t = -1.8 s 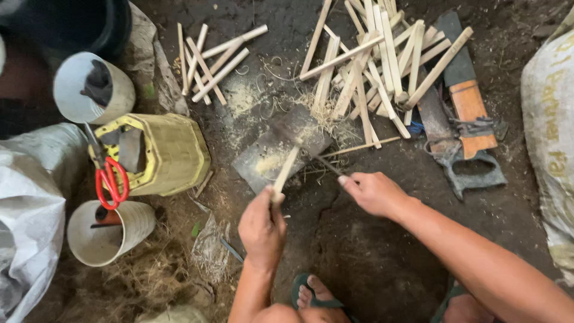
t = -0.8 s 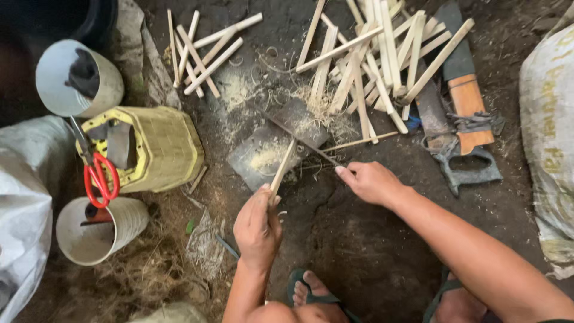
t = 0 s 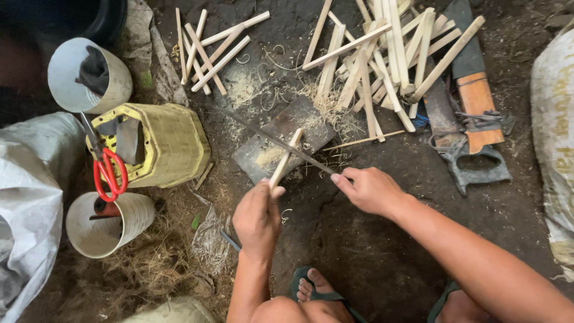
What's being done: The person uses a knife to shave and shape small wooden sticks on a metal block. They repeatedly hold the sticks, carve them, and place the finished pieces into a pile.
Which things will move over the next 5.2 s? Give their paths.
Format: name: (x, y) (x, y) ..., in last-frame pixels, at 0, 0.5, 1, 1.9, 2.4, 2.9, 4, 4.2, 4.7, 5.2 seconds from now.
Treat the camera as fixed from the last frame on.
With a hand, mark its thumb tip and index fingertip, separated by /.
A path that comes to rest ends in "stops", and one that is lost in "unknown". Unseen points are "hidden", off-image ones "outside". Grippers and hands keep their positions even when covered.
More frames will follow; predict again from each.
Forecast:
long dark machete knife: (307, 158) (320, 150) (327, 150) (289, 185) (275, 185) (315, 171) (330, 155) (305, 180) (299, 179) (299, 182)
right hand: (333, 176)/(345, 185) (341, 166)/(354, 175) (346, 168)/(357, 175) (316, 206)/(324, 214) (313, 207)/(322, 213) (328, 193)/(333, 199) (343, 177)/(351, 189) (333, 198)/(340, 204) (335, 199)/(346, 202) (335, 203)/(344, 206)

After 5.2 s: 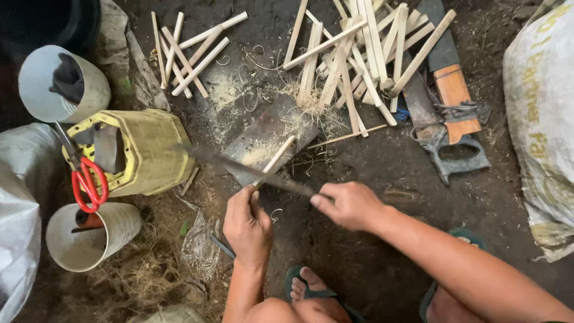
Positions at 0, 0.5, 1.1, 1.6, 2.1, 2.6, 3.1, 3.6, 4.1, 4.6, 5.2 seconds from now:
long dark machete knife: (283, 183) (300, 170) (298, 160) (311, 153) (312, 151) (302, 169) (282, 178) (313, 148) (274, 142) (288, 146) (315, 148)
pale wooden stick: (274, 161) (272, 162) (271, 164) (269, 168) (269, 164) (270, 165) (273, 153) (218, 162) (296, 150) (262, 164) (246, 153)
left hand: (254, 193)/(251, 187) (251, 191)/(248, 183) (253, 194)/(251, 186) (256, 194)/(252, 186) (256, 194)/(251, 185) (254, 190)/(246, 182) (259, 196)/(259, 183) (193, 205)/(190, 201) (286, 200)/(291, 190) (240, 157)/(242, 141) (229, 163)/(220, 150)
right hand: (319, 202)/(329, 204) (323, 187)/(334, 192) (323, 181)/(335, 186) (326, 176)/(341, 182) (334, 172)/(347, 178) (323, 189)/(334, 195) (314, 198)/(325, 200) (333, 171)/(350, 165) (299, 169)/(289, 162) (285, 189)/(287, 185) (340, 177)/(345, 163)

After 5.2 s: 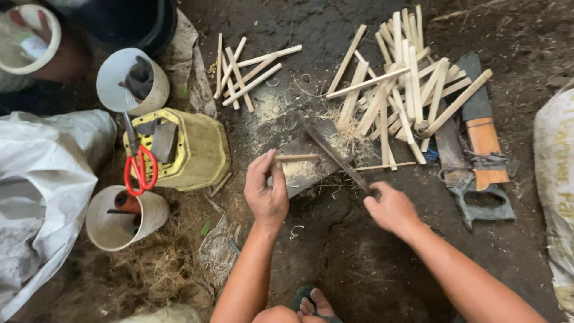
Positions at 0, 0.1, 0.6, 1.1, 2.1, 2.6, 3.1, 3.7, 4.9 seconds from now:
long dark machete knife: (347, 168) (345, 165) (319, 183) (342, 168) (341, 171) (341, 171) (333, 180) (343, 164) (337, 171)
pale wooden stick: (293, 158) (303, 157) (313, 156) (315, 159) (312, 157) (308, 162) (311, 159) stops
left hand: (277, 164)/(272, 151) (285, 164)/(280, 153) (295, 174)/(295, 168) (298, 175)/(298, 171) (296, 176)/(291, 172) (294, 178)/(290, 172) (288, 179)/(290, 173) (288, 181)/(291, 171) (296, 179)/(295, 175)
right hand: (367, 198)/(374, 186) (357, 195)/(358, 199) (331, 198)/(330, 211) (349, 185)/(348, 209) (350, 187)/(355, 203) (355, 191)/(358, 212) (346, 193)/(347, 206) (360, 186)/(366, 206) (350, 186)/(355, 201)

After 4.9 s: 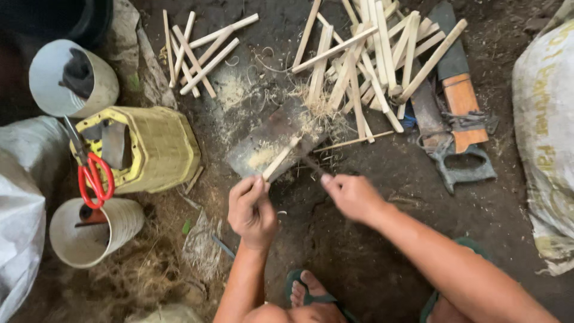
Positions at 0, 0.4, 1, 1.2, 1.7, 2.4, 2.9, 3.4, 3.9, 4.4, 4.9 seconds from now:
long dark machete knife: (311, 164) (313, 163) (296, 178) (317, 159) (275, 177) (310, 162) (269, 183) (285, 170) (305, 170) (302, 169) (302, 175)
right hand: (326, 179)/(333, 193) (325, 177)/(333, 191) (322, 193)/(329, 201) (330, 176)/(341, 191) (309, 198)/(322, 211) (326, 179)/(337, 196) (303, 203)/(318, 214) (312, 190)/(324, 207) (322, 188)/(338, 201) (323, 184)/(335, 195) (324, 195)/(335, 207)

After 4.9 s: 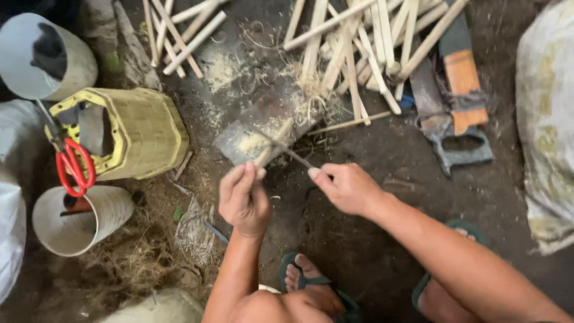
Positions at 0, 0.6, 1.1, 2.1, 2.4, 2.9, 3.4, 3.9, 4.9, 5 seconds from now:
long dark machete knife: (292, 154) (272, 171) (299, 156) (307, 148) (276, 162) (306, 147) (308, 138) (308, 131) (316, 144) (309, 149)
left hand: (256, 171)/(252, 165) (251, 170)/(247, 166) (245, 174)/(245, 161) (252, 168)/(246, 162) (252, 168)/(245, 162) (252, 166)/(246, 161) (252, 168)/(247, 163) (251, 170)/(243, 164) (270, 184)/(273, 182) (268, 183)/(272, 181)
right hand: (316, 175)/(327, 187) (301, 192)/(311, 200) (319, 175)/(327, 187) (319, 162)/(328, 180) (308, 183)/(316, 190) (322, 162)/(328, 169) (322, 159)/(333, 174) (329, 152)/(339, 166) (327, 156)/(339, 170) (326, 166)/(338, 180)

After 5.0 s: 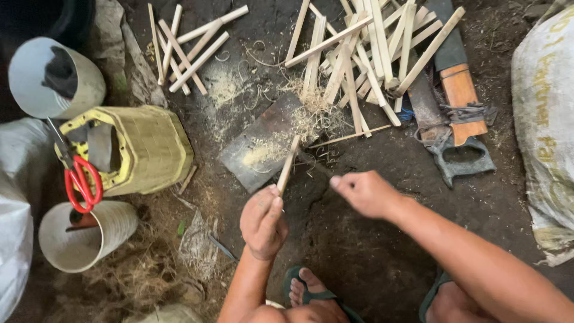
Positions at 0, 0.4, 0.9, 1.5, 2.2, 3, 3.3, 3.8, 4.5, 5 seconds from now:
long dark machete knife: (314, 165) (311, 174) (302, 175) (300, 176) (318, 164) (327, 166) stops
pale wooden stick: (287, 167) (284, 168) (280, 173) (279, 168) (265, 170) (315, 194) (251, 162) (153, 83) stops
pale flat wooden stick: (377, 88) (377, 88) (377, 88) (377, 88) (377, 88) (377, 88) (377, 88) (377, 88) (377, 88) (387, 77)
left hand: (276, 200)/(280, 198) (270, 202)/(272, 199) (260, 201)/(261, 196) (258, 200)/(259, 198) (226, 202)/(232, 195) (313, 220)/(321, 222) (265, 187)/(274, 192) (197, 125)/(180, 118) (297, 202)/(296, 191) (290, 207)/(287, 192)
right hand: (332, 183)/(344, 197) (328, 190)/(332, 196) (326, 195)/(342, 204) (327, 196)/(338, 204) (325, 180)/(344, 152) (350, 108)/(343, 110) (348, 141)/(353, 126) (360, 151)/(367, 143) (361, 132)/(371, 134) (355, 125)/(356, 127)

